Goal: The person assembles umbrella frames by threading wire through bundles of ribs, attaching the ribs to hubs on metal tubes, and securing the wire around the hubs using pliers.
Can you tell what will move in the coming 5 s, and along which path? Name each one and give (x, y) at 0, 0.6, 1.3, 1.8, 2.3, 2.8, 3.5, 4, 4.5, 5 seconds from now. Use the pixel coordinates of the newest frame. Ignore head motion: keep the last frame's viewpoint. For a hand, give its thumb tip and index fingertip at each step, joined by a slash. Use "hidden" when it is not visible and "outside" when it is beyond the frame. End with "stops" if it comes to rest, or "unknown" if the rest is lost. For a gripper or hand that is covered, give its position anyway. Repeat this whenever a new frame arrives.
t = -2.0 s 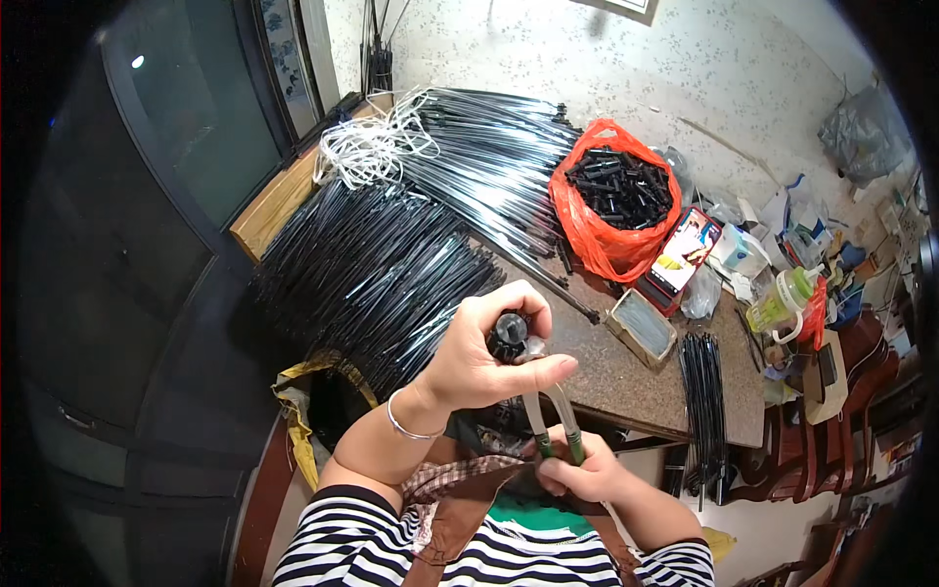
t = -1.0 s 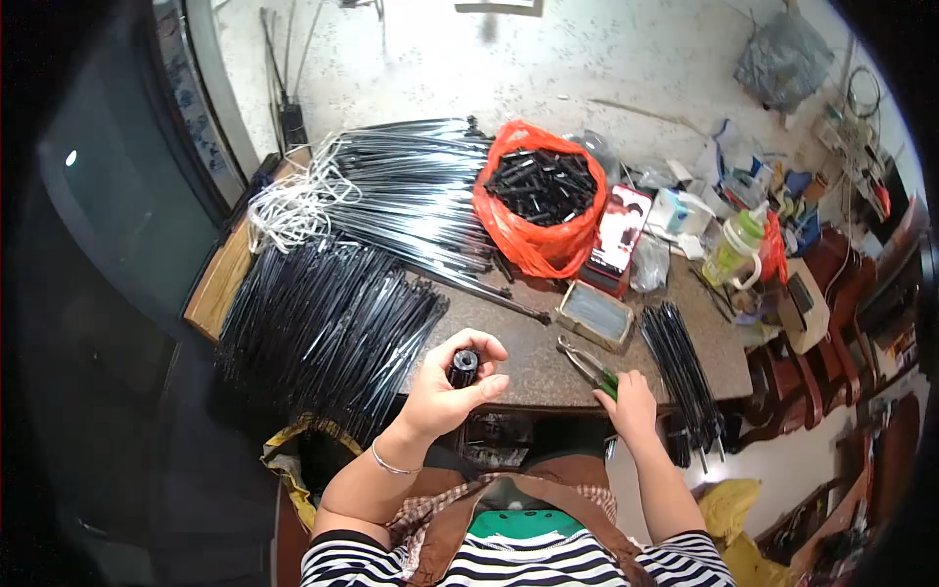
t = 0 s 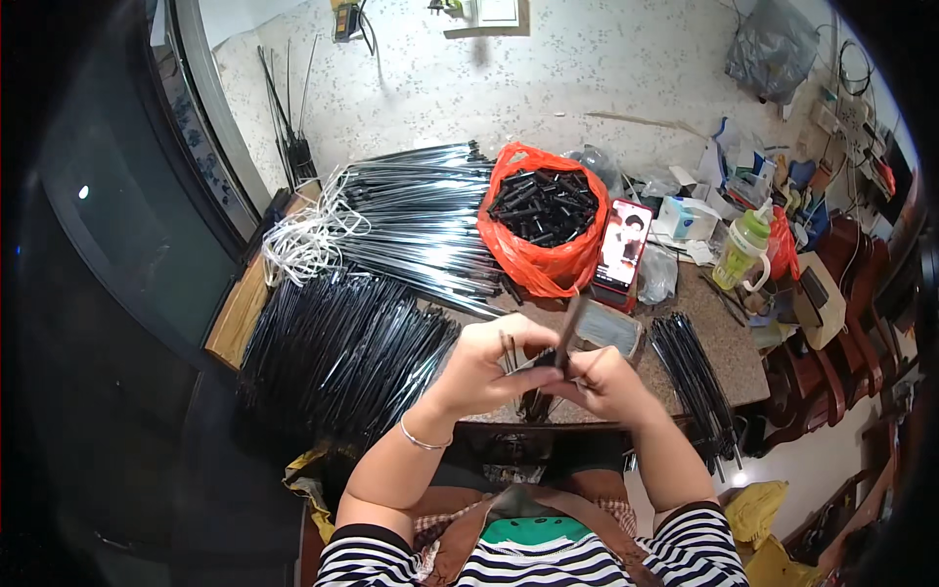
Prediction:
umbrella frame with metal shaft: (546, 374) (586, 344) (645, 316) (610, 358) (543, 413) (597, 360) (564, 322) (580, 322) stops
black plastic runner hub: hidden hidden hidden (495, 380) (545, 211) (628, 305) (558, 268) (568, 284) (566, 302) (587, 316)
left hand: (562, 395)/(566, 352) (606, 368)/(602, 311) (571, 231)/(570, 220) (501, 398)/(495, 393) (587, 284)/(605, 238) (607, 380)/(587, 253) (578, 316)/(548, 292) (580, 321)/(549, 285) (571, 342)/(564, 308) (585, 401)/(577, 352)
right hand: (563, 403)/(556, 386) (614, 340)/(612, 318) (669, 322)/(668, 320) (623, 376)/(629, 355) (561, 415)/(565, 390) (631, 348)/(646, 330) (566, 349)/(581, 329) (594, 334)/(597, 312) (594, 349)/(596, 328) (584, 359)/(601, 326)

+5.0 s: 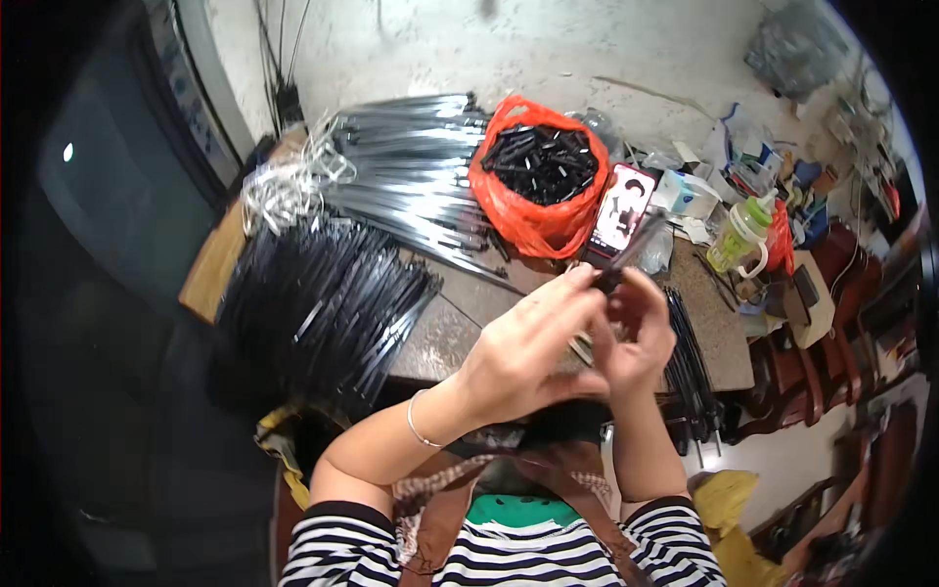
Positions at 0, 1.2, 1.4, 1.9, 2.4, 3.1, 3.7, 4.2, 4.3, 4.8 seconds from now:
green-handled pliers: (649, 381) (649, 381) (649, 381) (649, 381) (649, 381) (649, 381) (596, 349) (547, 371) (550, 397) (505, 457)
umbrella frame with metal shaft: (602, 286) (566, 349) (561, 333) (556, 345) (561, 326) (530, 363) (446, 336) (431, 355) (416, 355) (404, 406)
black plastic runner hub: (610, 274) (580, 324) (560, 300) (555, 320) (557, 312) (523, 349) (436, 326) (432, 342) (413, 340) (397, 402)
left hand: (602, 377)/(600, 317) (576, 363)/(584, 310) (560, 342)/(565, 297) (564, 368)/(562, 310) (583, 356)/(575, 317) (583, 376)/(591, 350) (520, 359)/(502, 331) (512, 451)/(467, 281) (500, 448)/(448, 272) (433, 500)/(464, 326)
right hand: (599, 326)/(623, 288) (592, 352)/(600, 322) (597, 346)/(594, 318) (580, 362)/(592, 349) (591, 350)/(592, 336) (578, 382)/(592, 359) (611, 400)/(625, 368) (583, 465)/(589, 445) (589, 478)/(601, 463) (561, 505)/(542, 513)

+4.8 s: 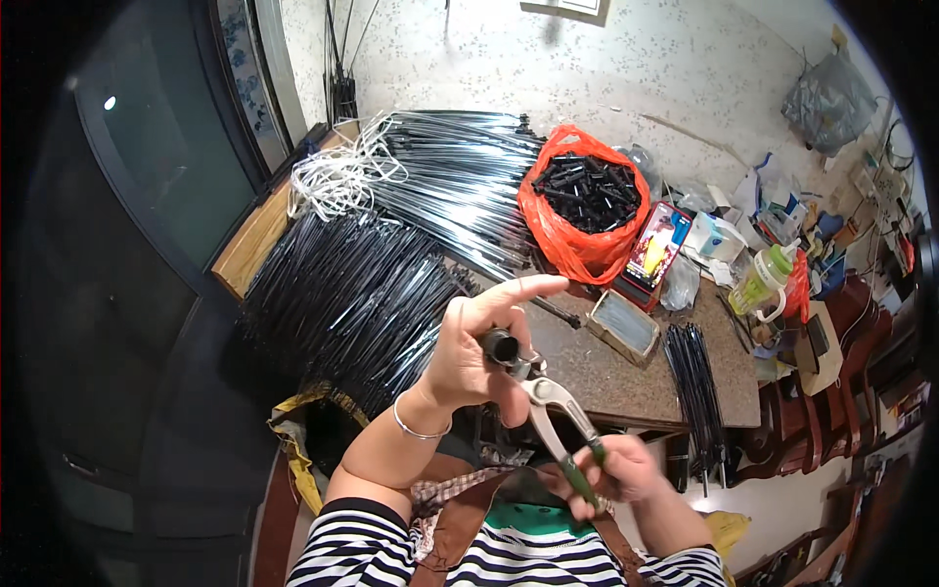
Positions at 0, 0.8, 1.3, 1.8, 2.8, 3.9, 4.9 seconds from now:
green-handled pliers: (560, 429) (552, 378) (561, 380) (549, 408) (595, 376) (614, 315) (614, 315)
umbrella frame with metal shaft: (506, 355) (501, 332) (501, 332) (517, 344) (508, 368) (737, 361) (721, 391)
black plastic runner hub: (500, 351) (471, 328) (494, 321) (514, 333) (507, 346) hidden hidden
left hand: (537, 433)/(555, 298) (530, 416)/(536, 298) (551, 409)/(559, 298) (570, 371)/(560, 333) (582, 400)/(591, 358) (462, 350)/(443, 327) (486, 341)/(471, 320)
right hand: (610, 471)/(590, 481) (589, 430)/(592, 399) (589, 427)/(599, 403) (553, 469)/(541, 461) (603, 410)/(625, 403) (733, 395)/(749, 370) (541, 274)/(543, 262)

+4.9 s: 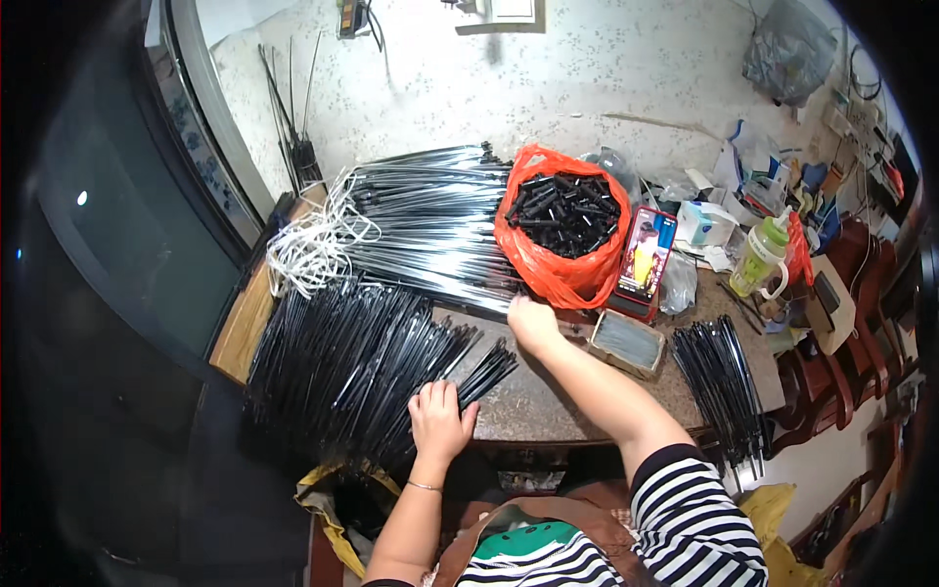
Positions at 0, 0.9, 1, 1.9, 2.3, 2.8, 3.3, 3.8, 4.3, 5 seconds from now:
bundle of black umbrella ribs: (469, 384) (486, 433) (485, 438) (588, 422) (529, 423) (564, 434) (543, 440) (364, 351) (449, 426) (547, 442)
left hand: (483, 419)/(464, 402) (474, 458)/(470, 444) (471, 460)/(468, 449) (541, 478)/(541, 468) (550, 512)/(556, 522) (566, 539)/(559, 534) (532, 409)/(565, 405) (381, 337)/(384, 304) (438, 492)/(454, 475) (586, 506)/(599, 496)
right hand: (529, 335)/(530, 319) (590, 417)/(586, 406) (598, 425)/(593, 414) (652, 374)/(655, 360) (563, 457)/(568, 457) (590, 509)/(586, 518) (595, 546)/(582, 547) (558, 527)/(547, 511) (501, 452)/(488, 409) (623, 419)/(609, 357)

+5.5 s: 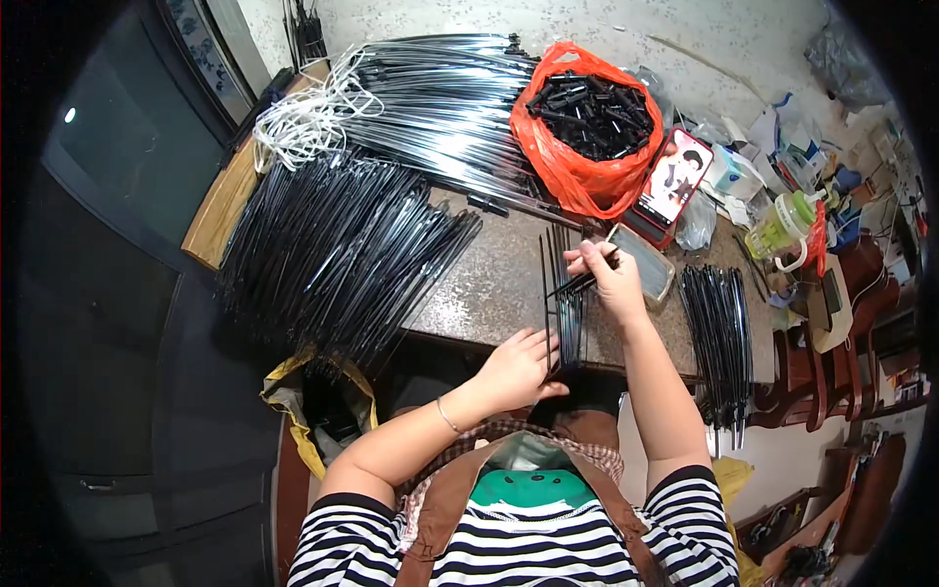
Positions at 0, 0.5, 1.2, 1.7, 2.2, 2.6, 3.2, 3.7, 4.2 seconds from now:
bundle of black umbrella ribs: (565, 305) (532, 288) (573, 293) (544, 291) (553, 300) (548, 301) (544, 272) (542, 287) (543, 280)
left hand: (572, 399)/(564, 373) (559, 297)/(571, 287) (553, 317)/(563, 308) (575, 321)/(583, 312) (570, 324)/(574, 319) (577, 329)/(582, 323) (589, 323)/(602, 313) (579, 296)/(589, 293) (586, 295)/(596, 289)
right hand: (596, 255)/(588, 280) (580, 309)/(583, 305) (600, 345)/(597, 349) (582, 307)/(592, 256) (566, 295)/(562, 254) (574, 310)/(563, 291) (597, 223)/(589, 230) (661, 272)/(664, 266) (629, 276)/(627, 267)

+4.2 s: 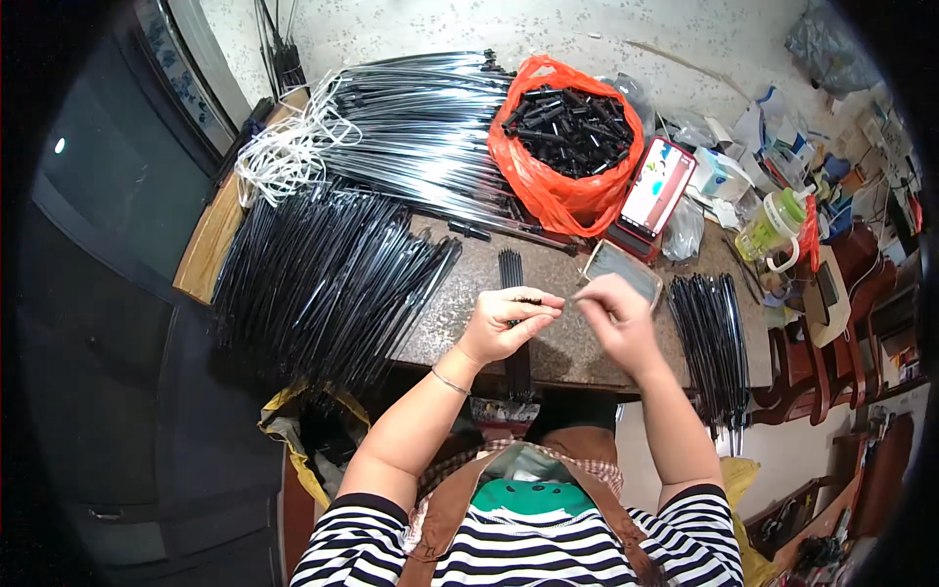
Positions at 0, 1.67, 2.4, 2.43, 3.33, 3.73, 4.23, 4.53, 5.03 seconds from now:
bundle of black umbrella ribs: (515, 323) (527, 338) (535, 418) (533, 425) (490, 409) (496, 410) (484, 417) (484, 420) (480, 424)
thin metal wire: (572, 299) (542, 396) (527, 466) (526, 482) (450, 490) (453, 493) (441, 494) (438, 497) (435, 501)
left hand: (559, 336)/(568, 330) (549, 414)/(574, 391) (543, 470)/(562, 420) (541, 477)/(561, 426) (509, 421)/(523, 409) (514, 423)/(528, 408) (500, 426)/(520, 413) (500, 428)/(520, 413) (494, 430)/(517, 416)
right hand: (601, 315)/(598, 307) (529, 341)/(517, 308) (622, 323)/(617, 317) (640, 310)/(642, 308) (587, 386)/(582, 368) (591, 380)/(584, 364) (588, 382)/(581, 372) (590, 377)/(582, 368) (586, 382)/(577, 374)

